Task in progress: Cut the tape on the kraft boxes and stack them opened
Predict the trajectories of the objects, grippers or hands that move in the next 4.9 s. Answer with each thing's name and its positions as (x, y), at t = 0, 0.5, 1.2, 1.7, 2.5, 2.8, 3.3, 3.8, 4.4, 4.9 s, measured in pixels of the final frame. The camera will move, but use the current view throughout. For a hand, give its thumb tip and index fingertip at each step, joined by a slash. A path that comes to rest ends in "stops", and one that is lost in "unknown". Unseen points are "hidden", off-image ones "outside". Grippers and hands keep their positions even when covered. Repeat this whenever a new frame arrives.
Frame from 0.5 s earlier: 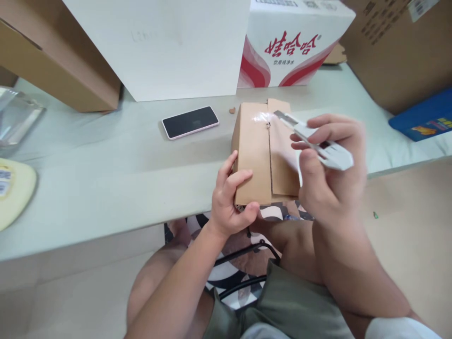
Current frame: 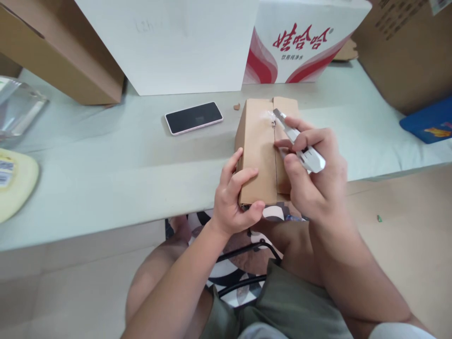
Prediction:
small kraft cardboard box: (263, 151) (269, 150) (272, 147) (262, 143) (244, 141) (253, 143) (262, 142) (244, 135) (248, 146) (221, 167)
white utility knife: (300, 142) (304, 147) (344, 153) (299, 141) hidden hidden hidden hidden hidden (290, 154)
left hand: (264, 205)/(259, 174) (266, 205)/(261, 174) (262, 205)/(257, 172) (255, 204)/(238, 163) (179, 157)/(179, 153) (196, 165)/(185, 153) (205, 165)/(210, 156) (202, 176)/(205, 156) (187, 169)/(189, 164) (177, 162)/(164, 171)
right hand: (287, 158)/(283, 154) (293, 163)/(290, 160) (324, 175)/(332, 172) (272, 166)/(273, 157) (319, 156)/(298, 135) (309, 189)/(286, 141) (278, 184)/(280, 172) (271, 181)/(284, 167) (311, 152)/(305, 161) (305, 155)/(292, 159)

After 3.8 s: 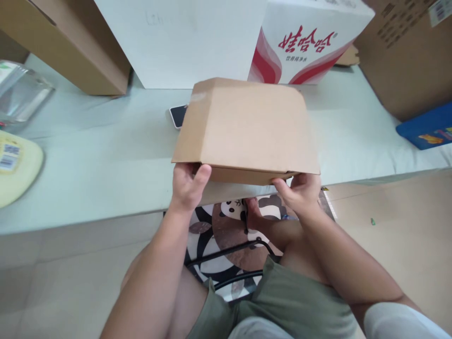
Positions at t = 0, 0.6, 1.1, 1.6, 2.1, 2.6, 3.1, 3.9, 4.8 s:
small kraft cardboard box: (247, 130) (250, 141) (222, 160) (207, 146) (212, 140) (401, 125) (301, 66) stops
left hand: (207, 166)/(208, 149) (190, 161)/(192, 156) (182, 153)/(168, 161) (146, 134)/(159, 145) (158, 142)/(152, 140) (129, 138)/(153, 139) (139, 129)/(162, 137) (86, 143)/(116, 150) unknown
right hand: (271, 177)/(283, 164) (310, 150)/(304, 159) (304, 152)/(292, 156) (288, 155)/(284, 158) (277, 161)/(276, 172) (400, 163)/(406, 179) (363, 108)/(375, 110) (210, 124)/(203, 116) (74, 195)/(56, 179)

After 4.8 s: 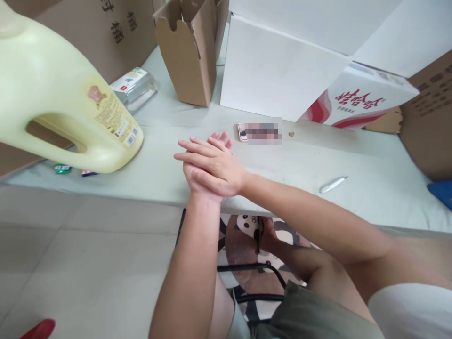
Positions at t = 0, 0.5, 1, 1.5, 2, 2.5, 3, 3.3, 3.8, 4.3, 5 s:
right hand: (189, 173)/(173, 157) (187, 136)/(183, 139) (193, 133)/(189, 131) (257, 146)/(256, 135) (261, 146)/(258, 136) (250, 128)/(264, 114) (263, 122)/(269, 117) (282, 132)/(280, 128) (252, 128)/(264, 118) (276, 128)/(276, 123) (279, 129)/(272, 127)

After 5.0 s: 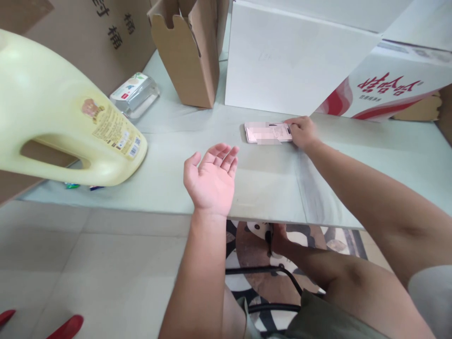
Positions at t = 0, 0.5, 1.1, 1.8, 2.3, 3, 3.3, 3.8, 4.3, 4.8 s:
small kraft cardboard box: (186, 53) (186, 53) (186, 53) (186, 53) (186, 53) (186, 53) (186, 53) (186, 53) (195, 49) (298, 196)
left hand: (197, 150)/(219, 148) (196, 149)/(218, 149) (196, 148)/(218, 148) (198, 148)/(218, 147) (195, 149)/(216, 148) (183, 152)/(207, 150) (168, 155)/(193, 152) (152, 158)/(178, 153) (136, 160)/(162, 156) (207, 152)/(238, 157)
right hand: (291, 126)/(283, 124) (293, 132)/(287, 124) (289, 135)/(282, 128) (273, 147)/(277, 119) (274, 143)/(273, 122) (275, 143)/(274, 122) (274, 143)/(274, 122) (220, 81)/(208, 56) (225, 79)/(212, 80) (381, 232)/(395, 216)

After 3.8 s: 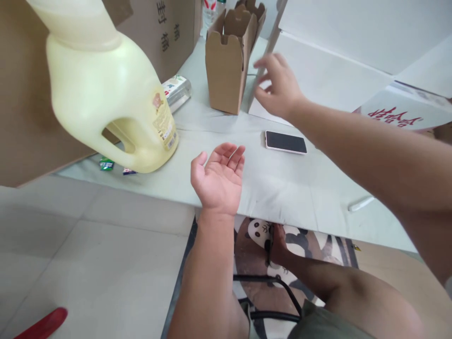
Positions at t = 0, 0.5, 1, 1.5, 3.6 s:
small kraft cardboard box: (229, 62) (245, 63) (329, 197) (343, 175) (378, 190)
left hand: (204, 148)/(225, 148) (191, 148)/(211, 148) (265, 148)/(287, 156) (327, 154)/(328, 171) unknown
right hand: (259, 92)/(252, 70) (268, 92)/(255, 91) (401, 234)/(419, 217) (389, 204)/(433, 187) (396, 232)/(397, 221)

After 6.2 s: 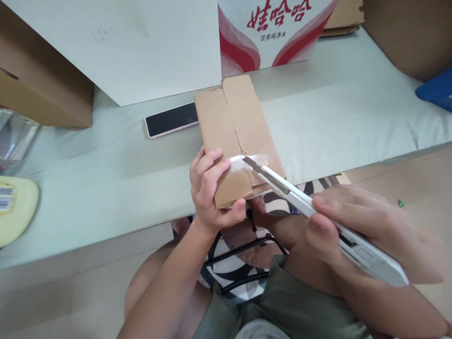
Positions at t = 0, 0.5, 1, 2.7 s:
white utility knife: (325, 220) (304, 211) (305, 190) (271, 132)
small kraft cardboard box: (237, 139) (237, 139) (239, 139) (202, 122)
left hand: (246, 202)/(233, 163) (245, 202)/(233, 163) (251, 198)/(239, 164) (132, 165)/(133, 155)
right hand: (299, 210)/(302, 213) (282, 204)/(288, 212) (294, 186)/(298, 194) (253, 167)/(249, 158)

